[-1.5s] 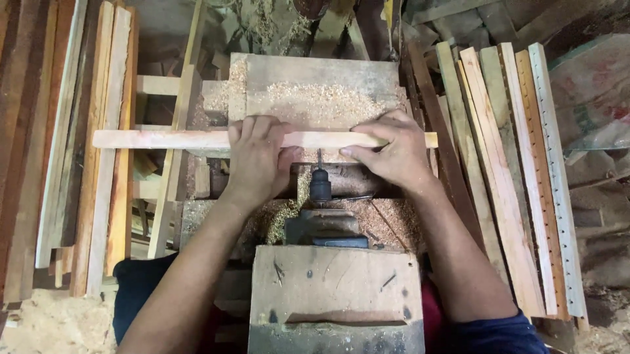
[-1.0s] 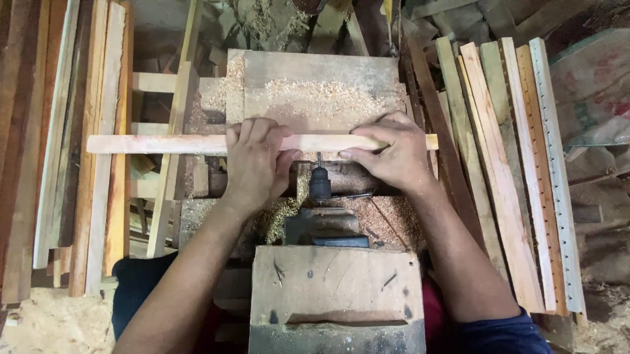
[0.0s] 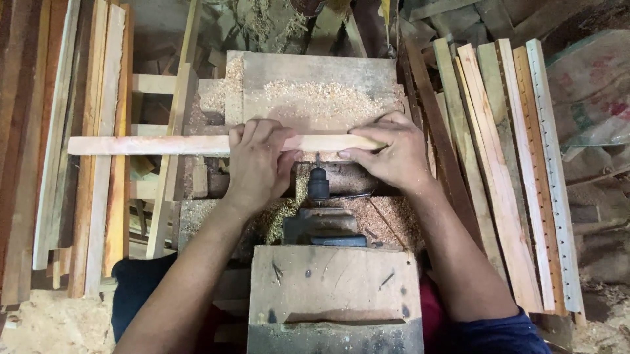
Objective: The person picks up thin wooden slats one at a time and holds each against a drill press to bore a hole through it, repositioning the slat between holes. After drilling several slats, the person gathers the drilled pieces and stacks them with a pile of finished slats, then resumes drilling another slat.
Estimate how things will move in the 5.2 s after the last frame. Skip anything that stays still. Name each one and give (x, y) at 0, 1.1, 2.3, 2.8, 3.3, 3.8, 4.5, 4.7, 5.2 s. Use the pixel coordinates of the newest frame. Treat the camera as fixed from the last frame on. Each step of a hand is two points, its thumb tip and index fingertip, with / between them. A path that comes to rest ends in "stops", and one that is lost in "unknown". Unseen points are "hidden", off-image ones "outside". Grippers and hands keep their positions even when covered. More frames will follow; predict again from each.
pale pink wooden slat: (244, 145) (225, 149) (202, 138) (198, 142) (193, 143) (182, 142) (168, 142) (165, 142) (164, 147)
left hand: (298, 154)/(292, 136) (296, 157)/(293, 140) (283, 146)/(278, 128) (297, 151)/(291, 133) (291, 144)/(286, 129) (301, 150)/(295, 132) (291, 151)/(292, 133) (299, 151)/(295, 132) (301, 156)/(296, 138)
right hand: (345, 153)/(352, 135) (348, 155)/(353, 138) (349, 145)/(350, 129) (342, 151)/(345, 133) (345, 144)/(346, 123) (341, 150)/(341, 132) (341, 148)/(339, 130) (337, 151)/(337, 134) (340, 153)/(337, 136)

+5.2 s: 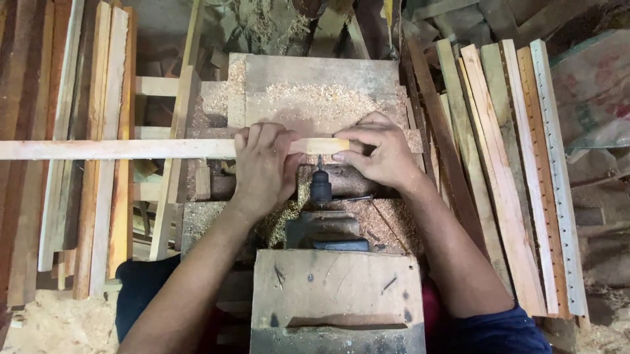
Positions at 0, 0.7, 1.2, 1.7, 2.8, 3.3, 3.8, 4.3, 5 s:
pale pink wooden slat: (165, 148) (151, 143) (153, 143) (157, 146) (265, 144) (537, 158) outside outside outside
bundle of pale and orange slats: (521, 180) (521, 180) (521, 180) (521, 180) (521, 180) (521, 180) (506, 169) (504, 164) (505, 169)
left hand: (301, 157)/(296, 139) (300, 146)/(298, 129) (303, 149)/(299, 131) (303, 154)/(301, 138) (342, 180)/(352, 155) (535, 193)/(541, 182) (618, 211)/(622, 189) (585, 242)/(578, 199) (561, 244)/(534, 214)
right hand: (340, 154)/(337, 137) (334, 145)/(332, 126) (335, 146)/(332, 129) (340, 150)/(336, 134) (451, 213)/(455, 188) (576, 289)/(608, 280) (594, 266)/(618, 261) (624, 258)/outside (607, 266)/outside

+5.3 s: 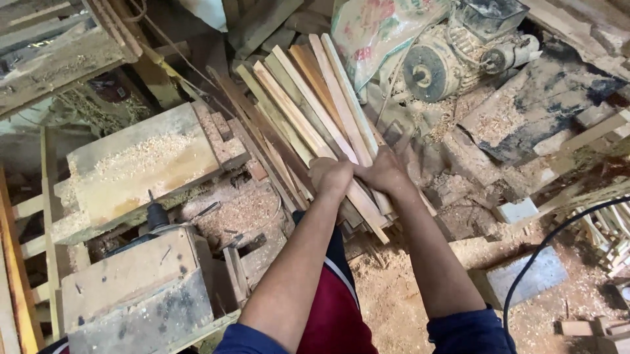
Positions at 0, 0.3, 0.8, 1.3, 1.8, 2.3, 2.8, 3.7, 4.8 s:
pale pink wooden slat: (345, 110) (347, 126) (345, 134) (349, 134) (353, 134) (353, 132) (371, 128) outside hidden
bundle of pale and orange slats: (331, 130) (333, 133) (332, 136) (336, 135) (338, 137) (340, 138) (341, 130) outside outside
left hand: (347, 157)/(326, 170) (349, 153)/(330, 170) (349, 157)/(339, 175) (371, 150)/(351, 174) (373, 148)/(357, 176) (365, 156)/(356, 180) (397, 183)/(354, 166) outside (530, 65)/(509, 79)
right hand: (346, 168)/(377, 154) (343, 166)/(360, 161) (342, 176)/(362, 169) (340, 174)/(366, 181) (334, 190)/(363, 194) (362, 169)/(368, 179) (368, 238)/(358, 199) outside outside

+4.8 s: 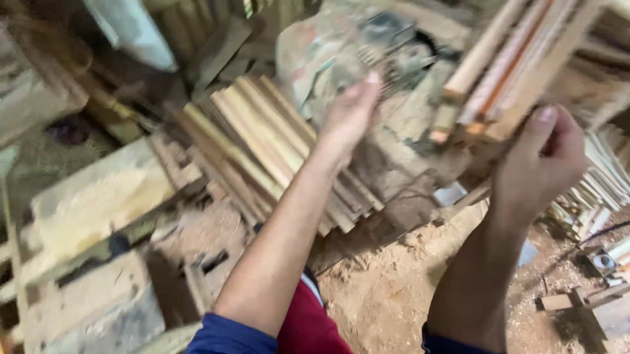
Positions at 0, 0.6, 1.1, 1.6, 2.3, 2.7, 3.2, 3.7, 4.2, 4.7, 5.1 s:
bundle of brown and tan slats: (281, 152) (280, 159) (275, 155) (279, 157) (282, 157) (293, 157) (295, 132) (428, 3) (452, 9) (468, 9) (459, 12)
left hand: (374, 74)/(382, 85) (275, 184)/(261, 196) (285, 180)/(269, 188) (304, 170)/(286, 181) (326, 158)/(308, 169) (339, 170)/(305, 171) (350, 188)/(303, 149) (435, 36)/outside (428, 24)/outside (453, 12)/outside outside/(385, 21)
right hand: (550, 112)/(540, 108) (283, 165)/(322, 158) (294, 165)/(328, 161) (290, 163)/(308, 174) (317, 152)/(323, 169) (322, 181)/(329, 168) (333, 195)/(328, 147) (420, 23)/(445, 37) (448, 8)/(473, 21) (418, 63)/(460, 46) (412, 119)/(439, 94)

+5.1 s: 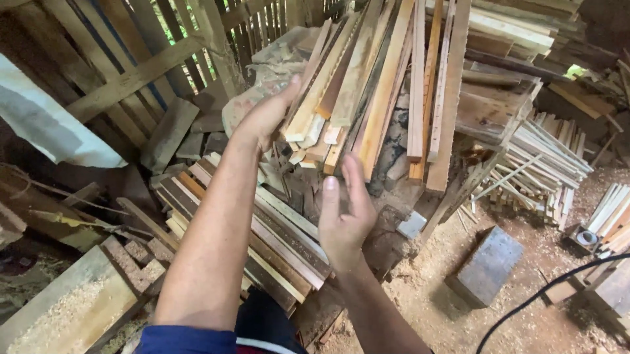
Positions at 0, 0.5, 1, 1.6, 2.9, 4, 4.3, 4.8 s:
bundle of brown and tan slats: (345, 84) (318, 125) hidden hidden hidden hidden hidden hidden
yellowish wooden slat: outside outside outside outside outside (141, 269) (152, 257) (159, 248)
left hand: (296, 73)/(295, 95) (191, 206)/(202, 202) outside outside outside outside outside outside/(38, 348)
right hand: (332, 182)/(349, 156) (234, 252)/(226, 244) outside outside outside (68, 334)/(50, 324) (67, 337)/(51, 327) (72, 331)/(63, 320)

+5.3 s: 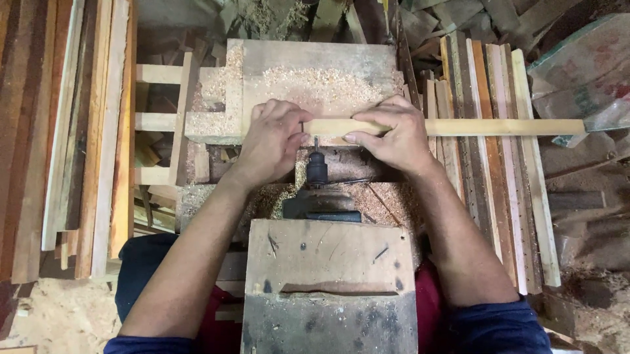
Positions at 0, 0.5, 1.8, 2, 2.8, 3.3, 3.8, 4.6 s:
yellowish wooden slat: (443, 127) (427, 123) (411, 123) (408, 123) (401, 126) (387, 120) (383, 123) (367, 117)
left hand: (305, 136)/(310, 123) (301, 133)/(301, 116) (284, 136)/(284, 118) (293, 129)/(297, 116) (294, 137)/(291, 124) (274, 134)/(274, 119) (302, 134)/(299, 111) (289, 129)/(284, 113)
right hand: (348, 136)/(354, 120) (336, 132)/(342, 117) (349, 135)/(356, 117) (351, 129)/(356, 114) (334, 136)/(340, 118) (353, 132)/(361, 112) (347, 130)/(353, 114) (353, 130)/(358, 112)

